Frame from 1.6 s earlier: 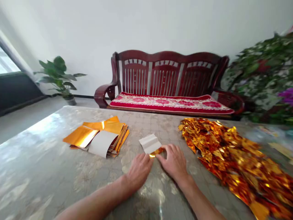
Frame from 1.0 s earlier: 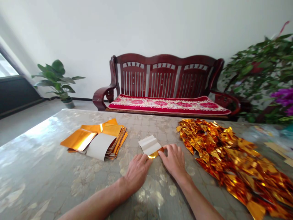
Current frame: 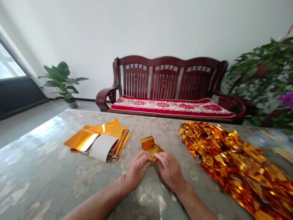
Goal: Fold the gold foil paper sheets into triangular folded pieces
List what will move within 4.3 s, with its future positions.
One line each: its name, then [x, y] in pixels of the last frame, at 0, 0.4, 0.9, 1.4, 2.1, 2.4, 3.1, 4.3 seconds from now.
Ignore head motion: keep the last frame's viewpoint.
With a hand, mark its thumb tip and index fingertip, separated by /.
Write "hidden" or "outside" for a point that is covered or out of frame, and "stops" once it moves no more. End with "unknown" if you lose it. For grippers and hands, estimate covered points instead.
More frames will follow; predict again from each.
small gold foil sheet with white backing: [152, 149] [155, 151] [156, 152] [155, 153] [155, 153] [155, 153] [155, 153] [157, 154]
left hand: [151, 160]/[153, 162] [152, 164]/[155, 160] [151, 159]/[148, 162] [149, 158]/[147, 161] [148, 158]/[144, 160] [149, 158]/[143, 159] [149, 158]/[145, 154] [146, 167]/[149, 164]
right hand: [160, 160]/[154, 154] [158, 159]/[158, 162] [160, 160]/[159, 163] [163, 159]/[162, 163] [162, 159]/[163, 162] [162, 160]/[163, 162] [162, 160]/[162, 160] [167, 164]/[165, 170]

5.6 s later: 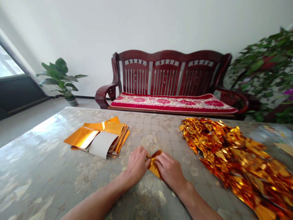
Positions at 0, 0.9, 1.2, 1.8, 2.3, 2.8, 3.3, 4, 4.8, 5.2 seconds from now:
small gold foil sheet with white backing: [155, 163] [154, 150] stops
left hand: [148, 158]/[147, 157] [148, 153]/[150, 154] [149, 157]/[149, 159] [148, 153]/[146, 157] [147, 152]/[144, 155] stops
right hand: [157, 159]/[156, 162] [161, 154]/[158, 154] [159, 159]/[159, 160] [159, 156]/[159, 157] [159, 154]/[160, 157] [160, 153]/[159, 154] [159, 153]/[159, 154] [161, 155]/[160, 157] stops

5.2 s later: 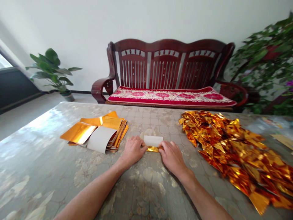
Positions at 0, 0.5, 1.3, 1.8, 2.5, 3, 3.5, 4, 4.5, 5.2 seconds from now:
small gold foil sheet with white backing: [153, 144] [153, 143] [153, 143] [154, 144] [153, 156] [153, 156] [153, 156] [153, 156] [153, 156] [153, 151]
left hand: [146, 146]/[143, 148] [147, 147]/[144, 145] [148, 157]/[152, 153] [145, 157]/[147, 153] [148, 148]/[154, 138] [147, 146]/[154, 139] [147, 147]/[154, 139] [147, 147]/[154, 138] [147, 147]/[154, 138] [147, 151]/[156, 150]
right hand: [161, 148]/[160, 149] [162, 148]/[160, 146] [160, 155]/[156, 152] [165, 153]/[161, 157] [161, 152]/[153, 152] [158, 152]/[152, 150] [159, 151]/[152, 148] [159, 151]/[152, 149] [158, 151]/[152, 149] [161, 150]/[155, 148]

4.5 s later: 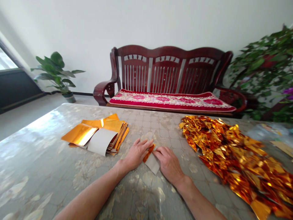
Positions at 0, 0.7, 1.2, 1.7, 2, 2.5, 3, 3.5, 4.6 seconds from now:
small gold foil sheet with white backing: [153, 159] [153, 155] [155, 153] [155, 151] [156, 149] stops
left hand: [147, 150]/[154, 142] [148, 155]/[156, 154] [153, 164]/[156, 152] [149, 156]/[154, 151] [150, 149]/[151, 150] [149, 148]/[148, 150] [147, 146]/[148, 149] [146, 145]/[146, 147] [146, 144]/[147, 145]
right hand: [158, 155]/[152, 153] [160, 154]/[155, 151] [160, 155]/[158, 153] [162, 156]/[159, 154] [163, 150]/[161, 153] [162, 148]/[161, 151] [162, 148]/[162, 150] [162, 148]/[162, 149] [162, 147]/[159, 147]

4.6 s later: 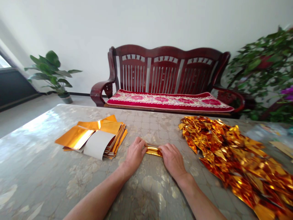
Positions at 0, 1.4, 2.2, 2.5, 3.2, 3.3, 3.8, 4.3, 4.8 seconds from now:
left hand: [145, 147]/[146, 148] [155, 172]/[154, 152] [151, 160]/[157, 161] [152, 160]/[155, 160] [152, 155]/[153, 156] [149, 155]/[152, 155] [144, 153]/[151, 154] [143, 152]/[151, 154] [150, 154]/[151, 152]
right hand: [161, 149]/[159, 150] [156, 167]/[156, 152] [160, 157]/[157, 156] [158, 157]/[159, 160] [156, 155]/[157, 157] [156, 154]/[157, 156] [154, 153]/[155, 153] [155, 150]/[156, 154] [154, 150]/[155, 152]

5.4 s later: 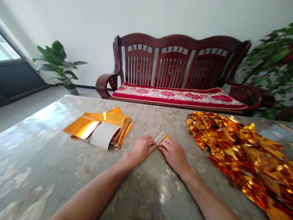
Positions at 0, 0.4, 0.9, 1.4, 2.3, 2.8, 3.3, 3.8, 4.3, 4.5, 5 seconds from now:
left hand: [155, 145]/[155, 148] [149, 145]/[154, 147] [150, 145]/[153, 147] [149, 145]/[153, 147] [151, 145]/[153, 146] stops

